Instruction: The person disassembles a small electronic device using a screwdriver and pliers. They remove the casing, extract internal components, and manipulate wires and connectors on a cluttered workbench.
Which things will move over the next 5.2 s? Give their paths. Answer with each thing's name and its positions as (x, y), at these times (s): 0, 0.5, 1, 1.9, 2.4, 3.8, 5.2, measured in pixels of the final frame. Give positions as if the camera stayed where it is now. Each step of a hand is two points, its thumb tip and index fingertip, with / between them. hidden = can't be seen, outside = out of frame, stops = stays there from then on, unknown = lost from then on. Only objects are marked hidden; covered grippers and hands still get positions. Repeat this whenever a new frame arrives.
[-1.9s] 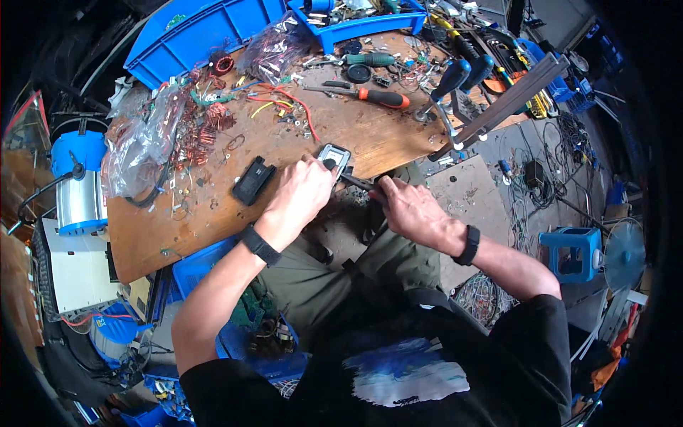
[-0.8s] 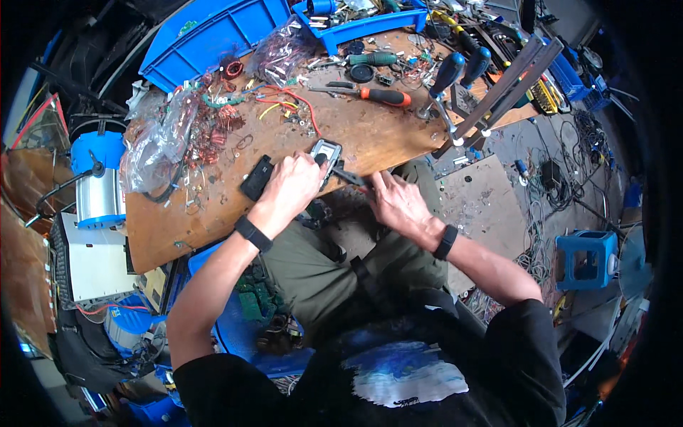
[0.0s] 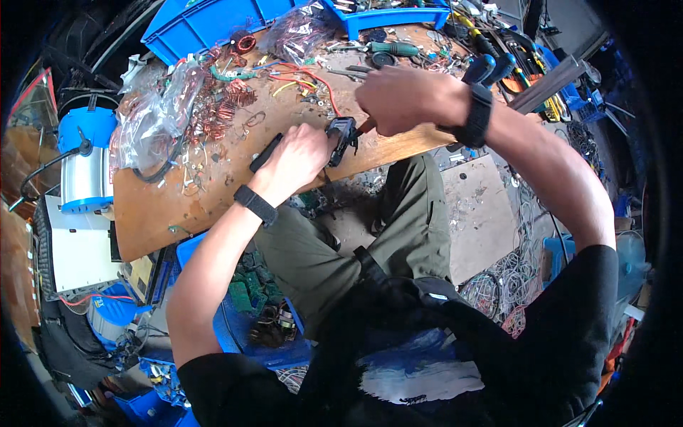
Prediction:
silver and black flip phone: (338, 140) (331, 146) (321, 137) (321, 142) (345, 144) (331, 148) (331, 146)
red and grey handled pliers: (368, 125) (335, 127) (327, 121) (360, 157) (394, 162) (354, 114) (344, 117)
left hand: (319, 150)/(328, 136) (310, 151)/(315, 149) (313, 141)/(302, 145) (319, 142)/(303, 141) (343, 146)/(329, 138) (324, 149)/(324, 150) (319, 153)/(309, 159)
right hand: (375, 125)/(382, 113) (341, 113)/(335, 98) (343, 112)/(349, 109) (372, 174)/(378, 151) (402, 155)/(402, 151) (339, 83)/(356, 108) (378, 115)/(378, 118)

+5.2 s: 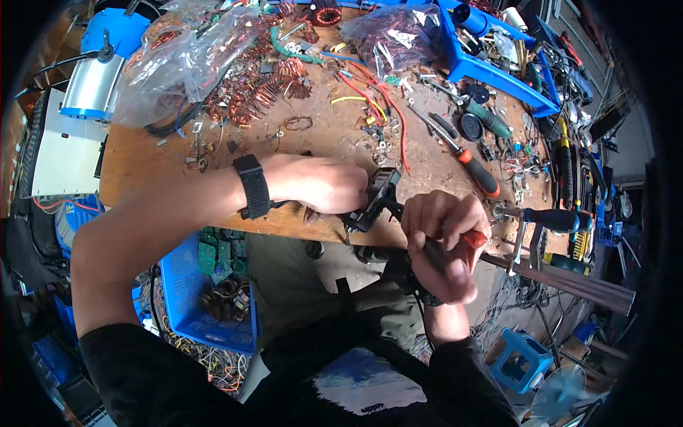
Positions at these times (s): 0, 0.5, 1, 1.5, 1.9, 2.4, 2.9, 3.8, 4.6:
silver and black flip phone: (372, 199) (374, 203) (380, 204) (374, 212) (375, 214) (368, 207) (365, 204) (366, 201) (373, 208)
red and grey handled pliers: (418, 226) (424, 238) (413, 263) (386, 280) (383, 273) (377, 293) (381, 287) (388, 288) (414, 276)
left hand: (357, 203)/(341, 198) (344, 211)/(342, 204) (367, 211)/(352, 199) (353, 214)/(376, 204) (360, 227)/(368, 205) (353, 211)/(354, 190) (354, 206)/(351, 184) (356, 197)/(348, 182) (361, 209)/(357, 188)
right hand: (459, 271)/(450, 244) (458, 300)/(459, 272) (420, 294)/(427, 265) (398, 299)/(378, 276) (391, 291)/(371, 272) (387, 323)/(364, 290) (395, 316)/(368, 284) (397, 315)/(374, 287) (423, 308)/(407, 275)

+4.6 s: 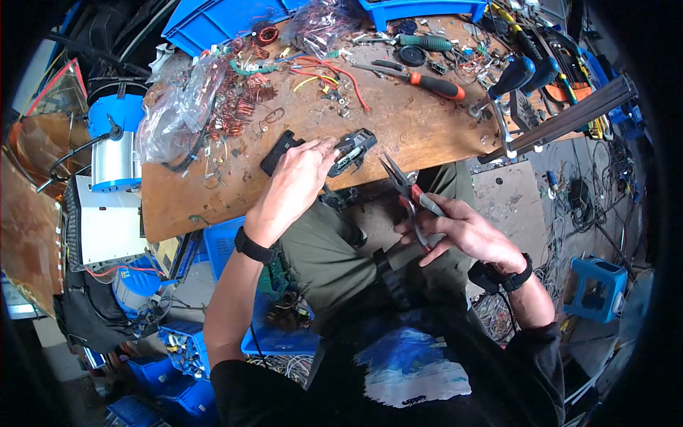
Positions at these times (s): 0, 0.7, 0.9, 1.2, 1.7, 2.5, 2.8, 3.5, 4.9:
silver and black flip phone: (350, 152) (356, 152) (357, 154) (357, 157) (352, 150) (378, 143) (376, 139) (373, 134) (368, 152)
red and grey handled pliers: (411, 194) (405, 187) (404, 186) (399, 181) (381, 196) (426, 165) (412, 121) (384, 102) (361, 103)
left hand: (336, 154)/(332, 142) (341, 162)/(339, 149) (342, 163)/(341, 148) (342, 168)/(344, 149) (336, 166)/(339, 144) (363, 150)/(358, 147) (361, 147)/(354, 151) (357, 164)/(358, 154) (368, 92)/(354, 78)
right hand: (431, 221)/(408, 199) (421, 208)/(410, 192) (415, 200)/(410, 187) (403, 189)/(414, 195) (392, 194)/(381, 205) (435, 144)/(437, 136) (416, 71)/(423, 100) (366, 51)/(390, 60) (345, 62)/(368, 84)

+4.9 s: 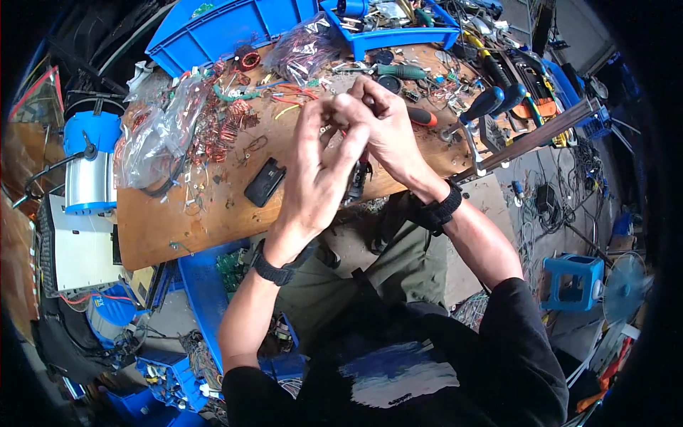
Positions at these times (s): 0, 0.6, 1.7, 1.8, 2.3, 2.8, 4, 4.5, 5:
silver and black flip phone: (356, 179) hidden (355, 147) (357, 152) (349, 159) (351, 172) (355, 167) (348, 177) (353, 171)
red and grey handled pliers: (352, 135) hidden hidden (367, 168) (359, 178) (359, 200) (355, 138) (373, 145) (409, 176)
left hand: (361, 125)/(346, 110) (351, 114)/(355, 134) (362, 155)/(359, 182) (368, 175)/(346, 197) (368, 211)/(343, 220) (360, 244)/(328, 237) (337, 188)/(325, 159) (327, 182)/(309, 159) (367, 197)/(333, 153)
right hand: (338, 95)/(357, 116) (354, 89)/(347, 121) (370, 164)/(370, 191) (373, 187)/(390, 201) (376, 216)/(405, 215) (380, 243)/(407, 232) (374, 73)/(392, 111) (430, 101)/(433, 144) (442, 179)/(431, 177)

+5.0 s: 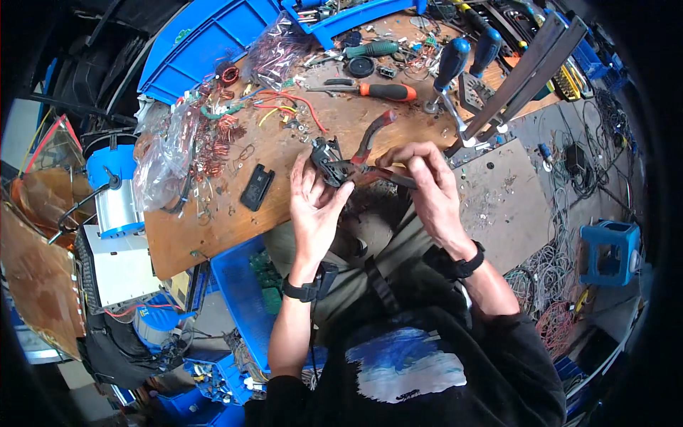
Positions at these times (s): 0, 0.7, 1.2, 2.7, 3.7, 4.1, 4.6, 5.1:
silver and black flip phone: (330, 164) (347, 152) (338, 154) (327, 162) (322, 176) (333, 181) (314, 177) (310, 173)
red and grey handled pliers: (375, 162) (396, 175) (390, 175) (376, 184) (387, 179) (389, 178) (364, 188) (351, 195)
left hand: (348, 188)/(308, 150) (347, 178)/(336, 156) (330, 173)/(324, 160) (304, 161)/(293, 136) (309, 150)/(313, 154) (320, 162)/(319, 161) (295, 156)/(303, 163) (289, 152)/(300, 162)
right hand: (412, 160)/(402, 159) (407, 158)/(394, 172) (395, 151)/(388, 167) (375, 178)/(368, 186) (397, 158)/(390, 173) (387, 156)/(385, 167) (365, 188)/(365, 187) (351, 201)/(351, 194)

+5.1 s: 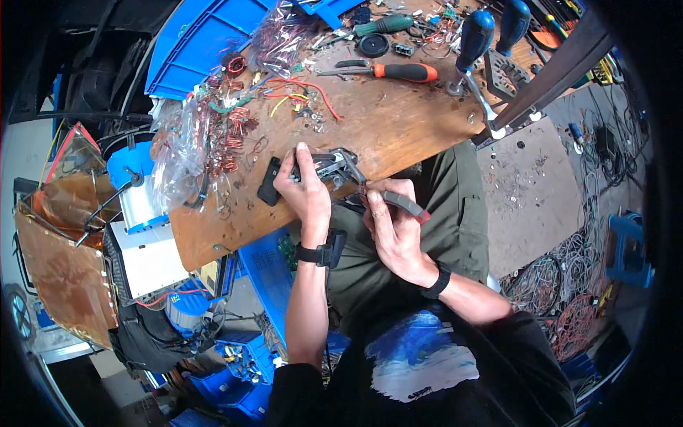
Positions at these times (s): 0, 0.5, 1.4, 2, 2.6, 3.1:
silver and black flip phone: (326, 167) (324, 162) (321, 153) (360, 182) (349, 167) (344, 162)
red and grey handled pliers: (368, 191) (366, 184) (366, 161) (407, 186) (378, 195) (375, 200)
left hand: (300, 146)/(314, 155) (298, 137)/(311, 150) (301, 139)/(312, 146) (335, 169)/(347, 169) (318, 152)/(334, 154) (310, 150)/(327, 151)
right hand: (368, 197)/(368, 189) (368, 188)/(368, 182) (363, 164)/(368, 163) (407, 168)/(406, 182) (374, 191)/(383, 195) (372, 201)/(373, 195)

